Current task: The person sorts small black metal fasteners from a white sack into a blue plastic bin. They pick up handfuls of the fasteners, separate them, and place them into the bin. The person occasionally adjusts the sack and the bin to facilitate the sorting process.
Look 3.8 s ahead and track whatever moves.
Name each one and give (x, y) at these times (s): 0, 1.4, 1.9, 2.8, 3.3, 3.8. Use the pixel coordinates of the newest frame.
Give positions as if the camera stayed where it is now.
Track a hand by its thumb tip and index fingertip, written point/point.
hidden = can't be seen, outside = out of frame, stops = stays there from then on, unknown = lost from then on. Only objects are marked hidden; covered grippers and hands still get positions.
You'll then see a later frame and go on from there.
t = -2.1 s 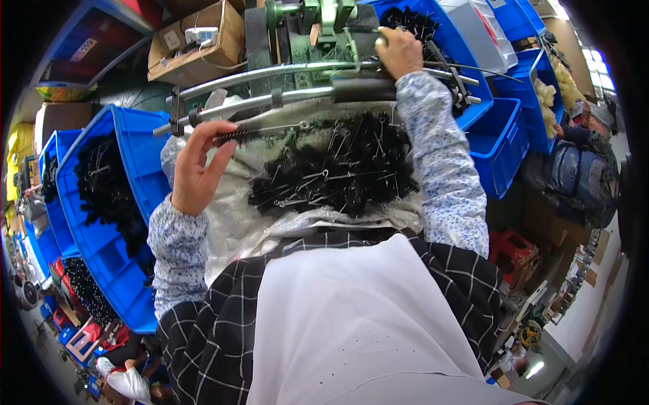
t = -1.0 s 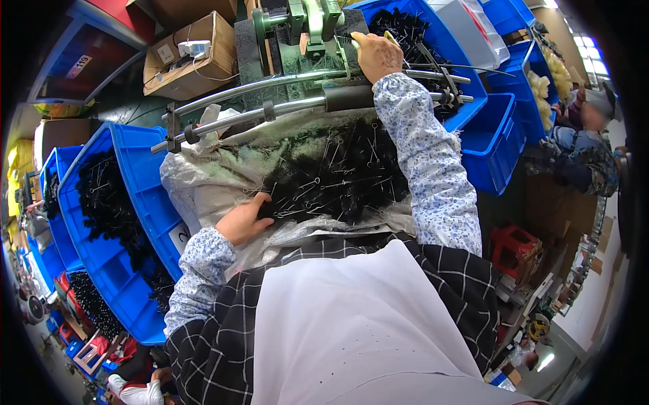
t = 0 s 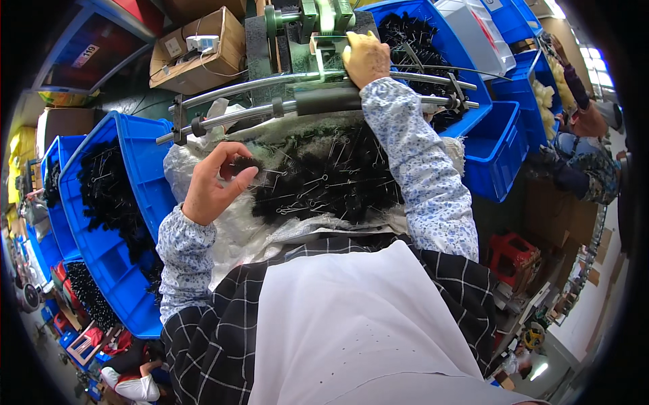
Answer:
sliding machine carriage with black grip: (329, 100) (361, 98) (361, 98) (322, 100) (366, 100) (366, 100)
black wire-handled brush: (253, 168) (369, 43) (359, 38) (329, 40) (377, 36) hidden
black wire-handled brush: hidden hidden (272, 196) (259, 147) (281, 124) (331, 75)
left hand: (252, 172)/(245, 154) (266, 197)/(263, 173) (271, 202)/(267, 185) (247, 158)/(242, 142) (267, 140)/(259, 123) (294, 127)/(285, 110)
right hand: (345, 49)/(349, 36) (378, 48)/(374, 41) (366, 44)/(362, 33) (339, 49)/(344, 37) (395, 38)/(390, 35) (336, 81)/(333, 72)

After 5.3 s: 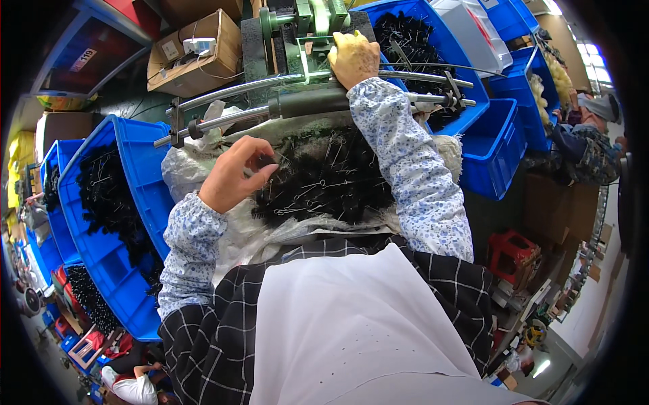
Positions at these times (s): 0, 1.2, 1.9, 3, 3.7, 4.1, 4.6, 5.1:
sliding machine carriage with black grip: (312, 102) (360, 98) (360, 98) (360, 98) (360, 98) (360, 98) (360, 98) (310, 102)
black wire-handled brush: (271, 161) (363, 45) (355, 36) (361, 36) hidden hidden hidden hidden
black wire-handled brush: hidden hidden (284, 156) (290, 133) (350, 47) (353, 39) (356, 38) (320, 39)
left hand: (270, 169)/(268, 153) (289, 175)/(286, 154) (284, 168)/(284, 143) (273, 146)/(277, 126) (303, 152)/(304, 122) (308, 175)/(314, 161) (279, 157)/(273, 145) (280, 147)/(271, 137)
right hand: (333, 49)/(337, 39) (373, 49)/(368, 41) (366, 45)/(369, 32) (381, 38)/(376, 32) (356, 57)/(354, 45) (362, 45)/(359, 36) (369, 49)/(376, 34) (332, 48)/(337, 41)

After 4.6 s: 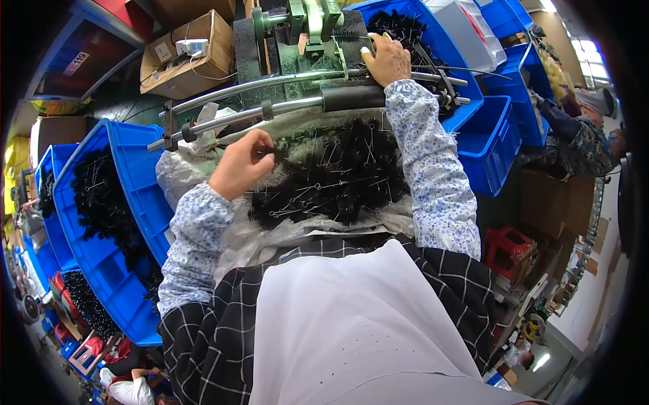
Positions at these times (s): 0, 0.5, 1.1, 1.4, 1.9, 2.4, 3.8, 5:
sliding machine carriage with black grip: (353, 98) (305, 103) (363, 95) (363, 95) (363, 95) (363, 95) (354, 97) (352, 97)
black wire-handled brush: (351, 37) (314, 39) (357, 36) hidden hidden hidden hidden hidden
black wire-handled brush: (278, 155) (275, 150) (291, 132) (305, 119) (355, 40) (349, 38) (354, 38) hidden
black wire-handled brush: hidden hidden hidden hidden hidden hidden (275, 143) (348, 38)
left hand: (273, 158)/(267, 147) (274, 149)/(266, 139) (272, 144)/(275, 132) (297, 130)/(298, 119) (283, 182)/(295, 163) (289, 184)/(300, 166) (264, 154)/(273, 133) (309, 180)/(314, 164)
right hand: (364, 48)/(371, 34) (326, 48)/(331, 41) (384, 38)/(376, 35) (355, 81)/(351, 65) (365, 46)/(360, 40) (357, 45)/(355, 37) (365, 46)/(369, 40) (356, 42)/(351, 36)

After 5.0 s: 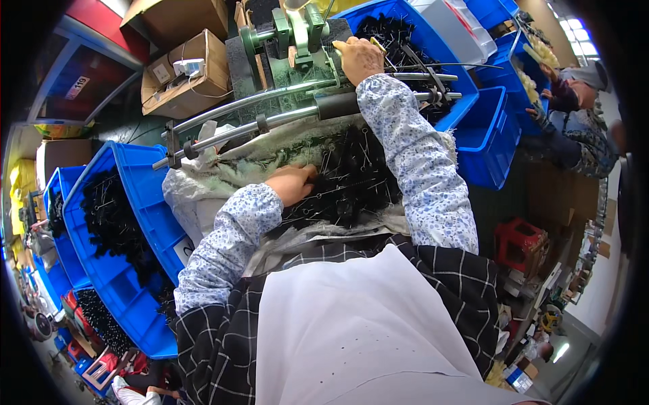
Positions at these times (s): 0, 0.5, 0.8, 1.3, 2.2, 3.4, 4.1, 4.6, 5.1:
sliding machine carriage with black grip: (343, 104) (343, 104) (311, 110) (351, 102) (343, 105) (313, 110) (347, 103) stops
black wire-handled brush: (334, 47) (339, 45) (311, 49) (343, 44) hidden hidden hidden hidden hidden
black wire-handled brush: hidden (298, 168) (280, 158) (264, 138) (337, 48) (313, 47) (345, 42) hidden hidden
black wire-handled brush: hidden hidden hidden hidden hidden hidden (282, 147) (305, 123) (336, 47)
left hand: (310, 188)/(313, 172) (290, 180)/(294, 167) (278, 169)/(279, 153) (258, 151)/(256, 130) (296, 182)/(292, 169) (294, 192)/(296, 171) (282, 158)/(285, 141) (304, 141)/(297, 116) (301, 207)/(302, 192)
right hand: (342, 50)/(337, 45) (350, 56)/(355, 39) (324, 57)/(326, 51) (356, 51)/(358, 41) (346, 54)/(341, 48) (326, 53)/(329, 51) (367, 39)/(363, 35) (318, 124)/(309, 111) (346, 53)/(342, 45)

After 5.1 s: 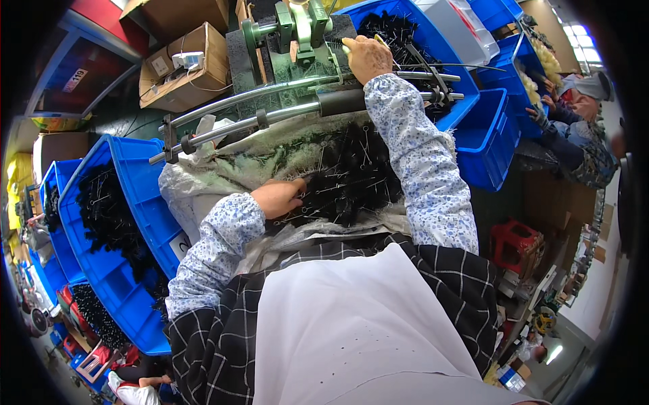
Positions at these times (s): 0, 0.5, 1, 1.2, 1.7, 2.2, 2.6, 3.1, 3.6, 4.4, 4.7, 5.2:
sliding machine carriage with black grip: (346, 101) (346, 101) (295, 109) (326, 103) (349, 102) (349, 102) (349, 102) (349, 102) (294, 110) (350, 101) stops
black wire-handled brush: (340, 44) (343, 41) (302, 45) (323, 43) hidden hidden hidden hidden hidden hidden hidden hidden
black wire-handled brush: hidden (298, 180) (307, 174) (298, 170) (295, 143) (342, 48) (338, 41) (340, 40) (301, 47) hidden hidden hidden
black wire-handled brush: hidden hidden hidden hidden hidden hidden hidden hidden hidden (277, 139) (304, 101) (336, 43)
left hand: (299, 204)/(301, 189) (290, 190)/(289, 179) (303, 192)/(299, 168) (296, 182)/(299, 164) (294, 155)/(296, 131) (286, 191)/(285, 165) (286, 227)/(290, 206) (273, 215)/(279, 206) (262, 231)/(263, 209) (264, 148)/(262, 130) (280, 155)/(273, 131) (261, 222)/(261, 201)
right hand: (350, 49)/(346, 42) (355, 52)/(360, 36) (316, 54)/(319, 47) (337, 52)/(340, 40) (405, 30)/(406, 22) (345, 62)/(341, 55) (349, 47)/(344, 38) (353, 51)/(359, 36) (316, 55)/(319, 43) (387, 43)/(389, 34) (319, 99)/(309, 86) (348, 46)/(340, 37)

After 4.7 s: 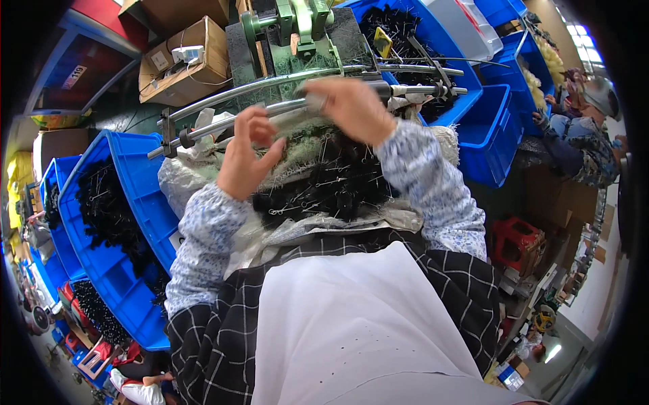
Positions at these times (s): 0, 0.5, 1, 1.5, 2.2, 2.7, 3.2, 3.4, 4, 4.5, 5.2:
sliding machine carriage with black grip: (355, 93) (355, 93) (355, 93) (297, 102) (349, 94) (349, 94) (349, 94) (349, 94) (296, 103) (351, 96) (351, 96)
black wire-handled brush: (303, 94) (336, 36) (341, 33) (301, 39) hidden hidden hidden hidden hidden hidden hidden
black wire-handled brush: hidden hidden hidden (232, 180) (292, 134) (346, 39) (338, 34) (336, 30) (301, 39) (350, 32) hidden
black wire-handled brush: hidden hidden hidden hidden hidden hidden hidden (326, 159) (303, 165) (289, 142) (344, 50)
left hand: (279, 149)/(272, 125) (261, 217)/(261, 196) (246, 215)/(256, 197) (227, 186)/(231, 165) (288, 144)/(288, 124) (320, 165)/(320, 146) (326, 183)/(324, 170) (324, 173)/(322, 165) (297, 184)/(293, 160) (281, 153)/(288, 133) (322, 165)/(316, 141)
right hand: (318, 92)/(308, 79) (348, 39)/(340, 30) (354, 45)/(359, 29) (317, 46)/(319, 36) (401, 26)/(400, 18) (356, 45)/(352, 41) (348, 40)/(343, 32) (345, 40)/(345, 26) (316, 48)/(320, 39) (370, 31)/(369, 25) (351, 63)/(348, 50)

